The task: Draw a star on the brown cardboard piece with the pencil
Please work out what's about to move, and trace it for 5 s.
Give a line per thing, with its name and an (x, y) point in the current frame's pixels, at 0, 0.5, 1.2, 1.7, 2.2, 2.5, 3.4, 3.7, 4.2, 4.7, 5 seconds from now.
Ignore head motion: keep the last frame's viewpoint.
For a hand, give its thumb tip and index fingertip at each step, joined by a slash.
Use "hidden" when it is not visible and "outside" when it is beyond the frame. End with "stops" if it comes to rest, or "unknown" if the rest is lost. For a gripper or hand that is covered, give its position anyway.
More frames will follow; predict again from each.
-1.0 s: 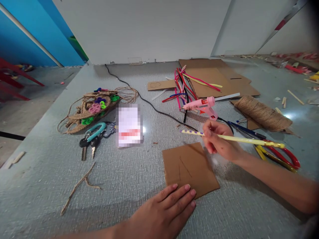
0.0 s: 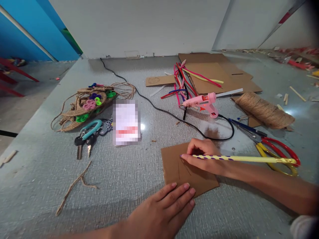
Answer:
yellow pencil with purple dots: (230, 159) (229, 159) (228, 161) (229, 160) (229, 160) (229, 160) (225, 148) (226, 148) (223, 148) (223, 144) (226, 147)
right hand: (182, 156)/(190, 158) (181, 159)/(190, 162) (182, 157)/(190, 161) (182, 156)/(190, 160) (182, 155)/(190, 158) (183, 155)/(191, 159) (186, 159)/(197, 163) (187, 159)/(198, 163) (188, 162)/(198, 166) (189, 157)/(199, 162) (183, 149)/(189, 151)

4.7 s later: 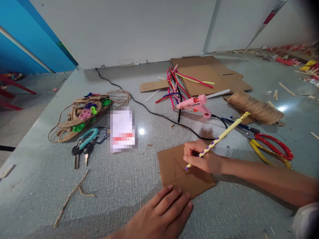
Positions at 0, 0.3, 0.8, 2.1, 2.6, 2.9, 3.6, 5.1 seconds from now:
yellow pencil with purple dots: (215, 143) (218, 146) (222, 162) (229, 157) (213, 141) (214, 140) (218, 160) (210, 152)
small square brown cardboard piece: (185, 171) (184, 169) (182, 162) stops
right hand: (184, 159)/(194, 162) (177, 151)/(183, 152) (176, 167)/(189, 168) (182, 157)/(194, 161) (186, 159)/(196, 159) (186, 157)/(195, 158) (176, 170)/(187, 166) (177, 170)/(188, 167)

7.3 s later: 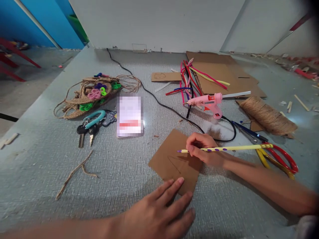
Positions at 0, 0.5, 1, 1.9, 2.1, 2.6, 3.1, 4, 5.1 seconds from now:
yellow pencil with purple dots: (222, 149) (211, 178) (222, 162) (226, 152) (226, 151) (225, 152) (225, 152) (227, 155) (232, 165)
small square brown cardboard piece: (176, 159) (180, 166) (185, 159) stops
left hand: (180, 230)/(194, 212) outside/(185, 191) (185, 238)/(183, 193) (182, 220)/(183, 191) (181, 222)/(183, 192) (180, 220)/(183, 192) (180, 220)/(184, 192) (180, 221)/(183, 193) (182, 218)/(183, 192)
right hand: (184, 148)/(189, 151) (188, 156)/(180, 143) (190, 148)/(181, 133) (184, 149)/(195, 156) (183, 150)/(194, 155) (184, 150)/(195, 154) (183, 151)/(194, 156) (185, 152)/(195, 158) (186, 158)/(196, 164)

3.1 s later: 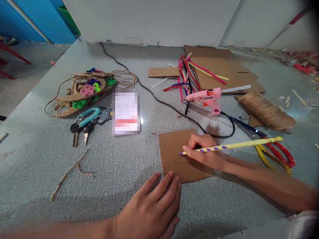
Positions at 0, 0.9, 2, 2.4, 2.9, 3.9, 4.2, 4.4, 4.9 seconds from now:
yellow pencil with purple dots: (225, 147) (226, 150) (232, 161) (230, 159) (229, 159) (232, 163) (225, 149) stops
right hand: (182, 147)/(193, 152) (183, 149)/(194, 154) (185, 155)/(195, 161) (185, 155)/(196, 160) (186, 157)/(197, 162) (186, 154)/(198, 160) (184, 146)/(195, 152) stops

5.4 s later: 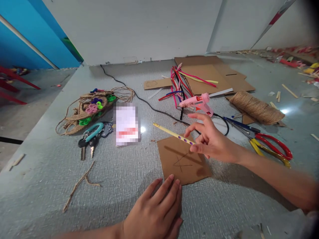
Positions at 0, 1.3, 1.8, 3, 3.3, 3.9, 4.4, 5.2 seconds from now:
yellow pencil with purple dots: (178, 137) (211, 145) (214, 135) (216, 145) (216, 144) (217, 145) stops
right hand: (190, 146)/(186, 126) (177, 151)/(182, 161) (184, 142)/(189, 153) (180, 149)/(192, 154) (181, 148)/(192, 153) (181, 148)/(192, 153) (181, 149)/(193, 153) (182, 154)/(195, 157)

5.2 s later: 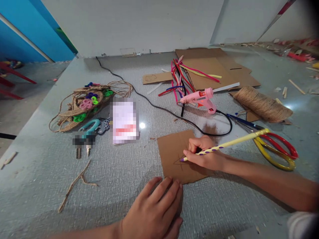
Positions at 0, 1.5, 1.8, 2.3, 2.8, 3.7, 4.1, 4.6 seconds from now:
yellow pencil with purple dots: (219, 147) (234, 153) (208, 156) (230, 184) (227, 146) (228, 140) (234, 154) (223, 152)
small square brown cardboard piece: (183, 157) (183, 157) (184, 160) (181, 160) (180, 162) (183, 164) (182, 163) (181, 162)
left hand: (183, 217)/(183, 190) (186, 218)/(185, 190) (183, 223)/(180, 190) (171, 182)/(163, 154) (169, 191)/(171, 182) (173, 199)/(176, 186) (170, 192)/(175, 185) (171, 193)/(175, 184)
right hand: (183, 153)/(196, 156) (195, 135)/(188, 137) (185, 138)/(180, 135) (202, 159)/(199, 154) (222, 133)/(250, 90) (196, 154)/(191, 156) (194, 156)/(190, 159) (194, 156)/(187, 159)

